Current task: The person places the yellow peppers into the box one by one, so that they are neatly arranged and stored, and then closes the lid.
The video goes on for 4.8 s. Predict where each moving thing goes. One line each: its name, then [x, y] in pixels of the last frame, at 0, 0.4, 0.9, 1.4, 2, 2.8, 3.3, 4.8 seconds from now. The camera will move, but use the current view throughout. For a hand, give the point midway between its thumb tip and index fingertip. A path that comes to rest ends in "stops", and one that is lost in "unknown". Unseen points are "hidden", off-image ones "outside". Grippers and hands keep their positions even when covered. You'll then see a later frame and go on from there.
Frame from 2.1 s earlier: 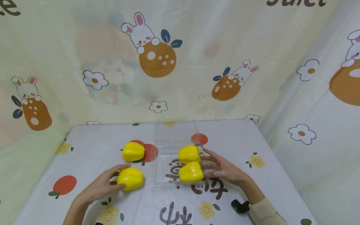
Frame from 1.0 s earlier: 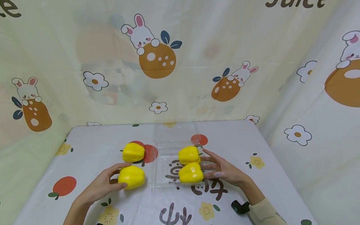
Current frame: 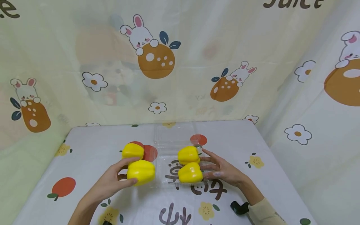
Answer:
yellow bell pepper: [141, 173] [147, 172] [154, 172] [160, 172] [164, 173] stops
left hand: [147, 166] [154, 167] [160, 166] [167, 166] [171, 167] [174, 170] stops

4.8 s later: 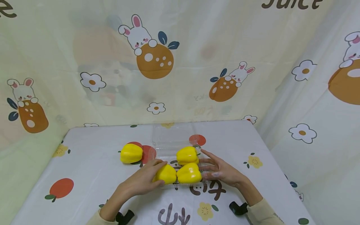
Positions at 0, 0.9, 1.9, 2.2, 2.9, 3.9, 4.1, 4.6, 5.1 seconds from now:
yellow bell pepper: [131, 153] [131, 153] [131, 153] [132, 153] [132, 154] [132, 154] [133, 153] [136, 146] [142, 145]
left hand: [173, 170] [173, 169] [141, 148] [138, 147] [137, 147] [138, 148] [138, 147] [139, 141] [146, 140]

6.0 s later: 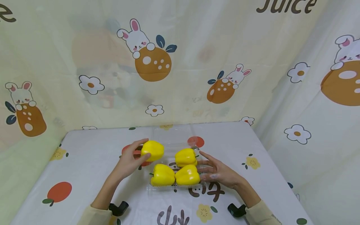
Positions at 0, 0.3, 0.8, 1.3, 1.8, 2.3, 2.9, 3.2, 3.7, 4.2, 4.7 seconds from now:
yellow bell pepper: [152, 151] [156, 152] [161, 153] [163, 154] [163, 156] stops
left hand: [156, 146] [161, 147] [165, 148] [168, 150] [170, 151] unknown

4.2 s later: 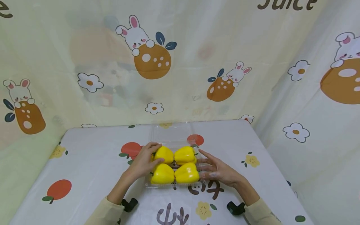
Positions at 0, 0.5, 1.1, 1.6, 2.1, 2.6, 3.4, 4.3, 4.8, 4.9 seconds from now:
left hand: [169, 151] [169, 152] [169, 152] [169, 152] [170, 152] [168, 147] [157, 137] stops

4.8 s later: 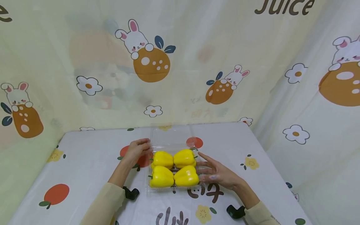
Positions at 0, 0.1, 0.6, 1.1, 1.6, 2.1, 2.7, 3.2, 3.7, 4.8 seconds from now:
clear plastic clamshell box: [173, 161] [173, 160] [173, 159] [173, 157] [173, 157] [173, 161] [174, 167] stops
left hand: [156, 140] [156, 140] [157, 139] [156, 137] [155, 139] [152, 144] [149, 158] [153, 171] [155, 175] [153, 188]
right hand: [205, 162] [204, 162] [204, 162] [204, 162] [205, 162] [205, 161] [204, 164] [206, 163] [208, 163] [209, 184]

